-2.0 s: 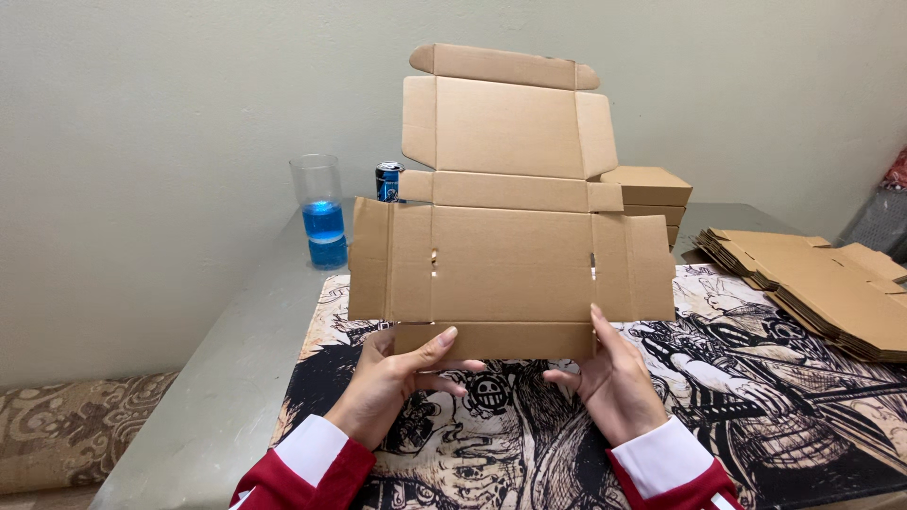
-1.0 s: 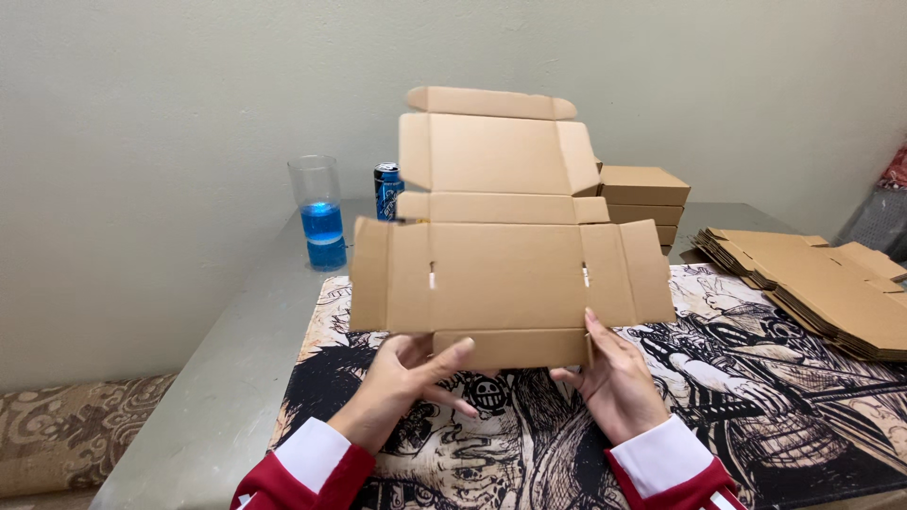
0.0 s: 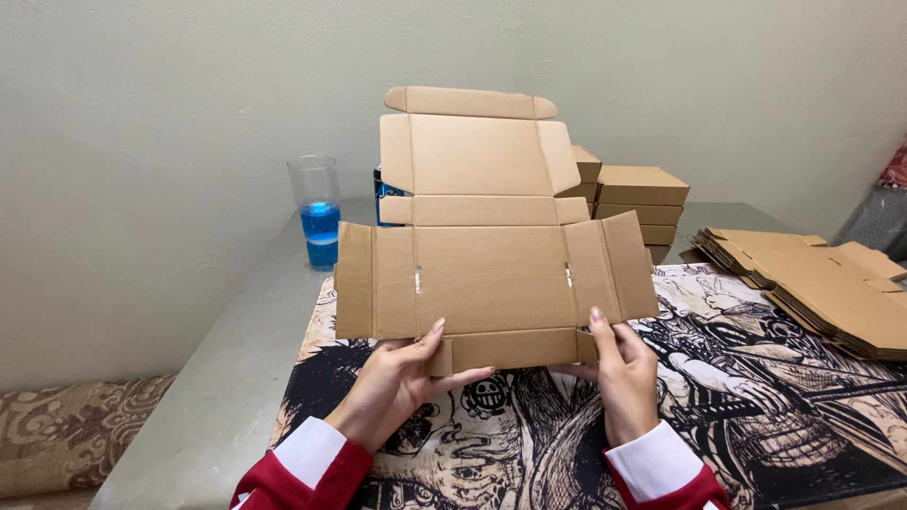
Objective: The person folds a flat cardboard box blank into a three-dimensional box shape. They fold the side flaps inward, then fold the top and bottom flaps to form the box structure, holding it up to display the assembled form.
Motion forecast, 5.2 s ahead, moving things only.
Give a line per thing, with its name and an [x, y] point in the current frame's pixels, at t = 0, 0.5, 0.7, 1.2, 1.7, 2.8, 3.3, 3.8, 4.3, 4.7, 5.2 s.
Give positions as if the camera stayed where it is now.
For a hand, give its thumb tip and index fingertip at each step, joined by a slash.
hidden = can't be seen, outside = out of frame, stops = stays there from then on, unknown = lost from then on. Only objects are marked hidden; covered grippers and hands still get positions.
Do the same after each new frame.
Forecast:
brown cardboard box blank: [489, 235] [483, 232] [486, 228] [485, 232] [494, 235] [500, 242] [482, 237] [485, 234] [486, 234] [511, 250] [510, 256]
left hand: [441, 328]/[461, 318] [432, 319]/[462, 315] [432, 319]/[456, 320] [433, 321]/[463, 315] [437, 327]/[465, 320] [434, 331]/[450, 342] [422, 320]/[447, 312] [429, 322]/[454, 316] [422, 321]/[453, 314] [430, 318]/[440, 301] [471, 349]/[432, 277]
right hand: [595, 314]/[585, 339] [549, 332]/[571, 283] [565, 329]/[576, 286] [570, 324]/[580, 290] [575, 328]/[595, 289] [569, 329]/[572, 296] [591, 314]/[594, 291] [539, 351]/[568, 284] [602, 310]/[596, 303] [579, 322]/[591, 306] [578, 324]/[584, 307]

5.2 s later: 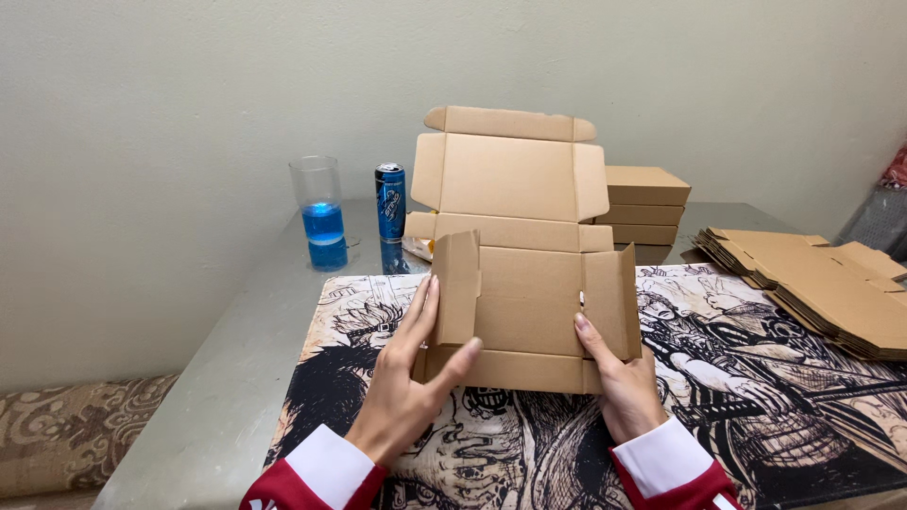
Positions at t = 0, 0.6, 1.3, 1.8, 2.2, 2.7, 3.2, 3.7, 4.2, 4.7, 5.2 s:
brown cardboard box blank: [510, 255] [505, 263] [507, 262] [489, 268] [499, 272] [496, 288] [501, 306] [504, 310] stops
left hand: [472, 348]/[433, 276] [424, 326]/[426, 287] [447, 330]/[433, 293] [430, 324]/[426, 300] [425, 320]/[422, 284] [414, 306]/[425, 297] [421, 308]/[431, 301] [426, 312]/[433, 294] [424, 312]/[433, 295] [425, 309]/[420, 283] [425, 314]/[410, 276]
right hand: [579, 323]/[585, 306] [577, 323]/[581, 308] [576, 327]/[572, 316] [566, 367]/[564, 297] [608, 319]/[591, 305] [596, 318]/[582, 315] [595, 323]/[585, 307] [595, 324]/[597, 292] [590, 322]/[590, 280] [591, 322]/[593, 274] [582, 327]/[592, 274]

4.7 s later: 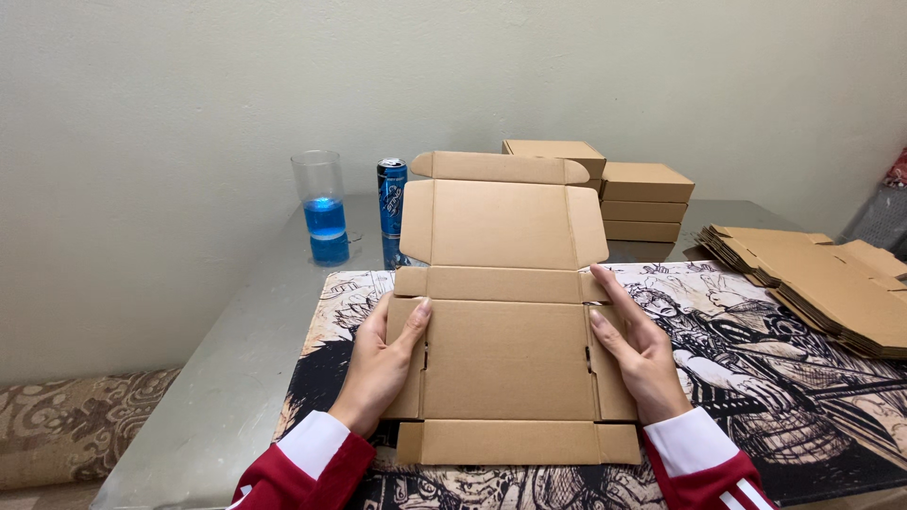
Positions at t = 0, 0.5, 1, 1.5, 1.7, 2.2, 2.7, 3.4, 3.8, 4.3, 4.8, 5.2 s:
brown cardboard box blank: [506, 306] [503, 311] [507, 316] [508, 336] [508, 341] [508, 342] [507, 344] [505, 347] [503, 356] [513, 371] [521, 383] [520, 391]
left hand: [428, 305]/[423, 278] [428, 310]/[413, 271] [434, 312]/[424, 270] [432, 301]/[433, 288] [436, 306]/[433, 292] [435, 307]/[434, 299] [430, 318]/[413, 289] [434, 317]/[421, 274] [409, 312]/[404, 297] [434, 319]/[441, 313] [441, 333]/[448, 335] [432, 340]/[441, 335]
right hand: [594, 318]/[597, 270] [585, 324]/[596, 271] [587, 323]/[600, 272] [594, 319]/[608, 268] [590, 322]/[597, 264] [593, 326]/[594, 267] [593, 325]/[607, 261] [590, 326]/[604, 262] [596, 319]/[601, 270] [629, 302]/[622, 289] [604, 323]/[602, 297] [588, 339]/[569, 296]

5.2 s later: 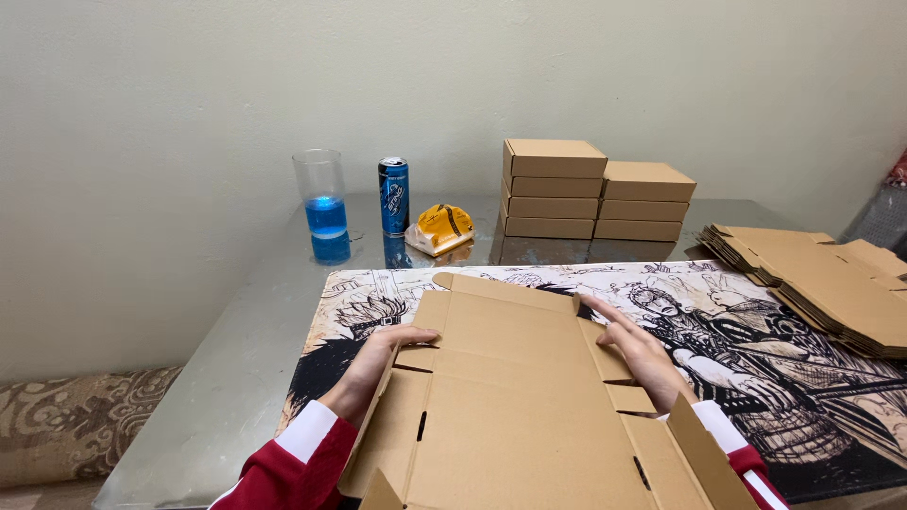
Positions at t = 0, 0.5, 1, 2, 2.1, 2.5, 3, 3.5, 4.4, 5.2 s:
brown cardboard box blank: [520, 390] [521, 392] [524, 403] [525, 424] [527, 432] [529, 418] [519, 358] [518, 359] [504, 344] [506, 348]
left hand: [433, 338]/[442, 333] [438, 343]/[446, 332] [435, 329]/[451, 336] [434, 338]/[428, 304] [436, 338]/[433, 313] [422, 326]/[408, 298] [392, 312]/[383, 297] [439, 331]/[409, 295] [430, 322]/[429, 329] [472, 347]/[490, 325]
right hand: [589, 338]/[569, 294] [580, 344]/[568, 302] [587, 342]/[574, 303] [576, 343]/[562, 311] [575, 345]/[558, 313] [598, 323]/[572, 307] [596, 315]/[580, 289] [522, 380]/[502, 352] [529, 371]/[511, 341] [523, 379]/[502, 351]

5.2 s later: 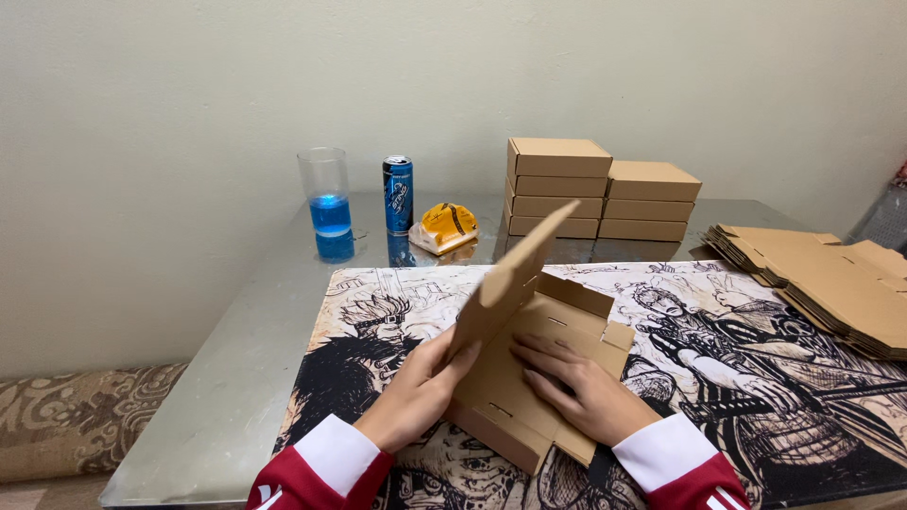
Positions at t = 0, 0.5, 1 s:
brown cardboard box blank: [510, 347] [496, 329] [447, 281]
left hand: [476, 346]/[495, 323] [437, 313]/[449, 317] [387, 295]/[417, 286]
right hand: [527, 378]/[507, 350] [531, 372]/[510, 339] [560, 334]/[576, 306]

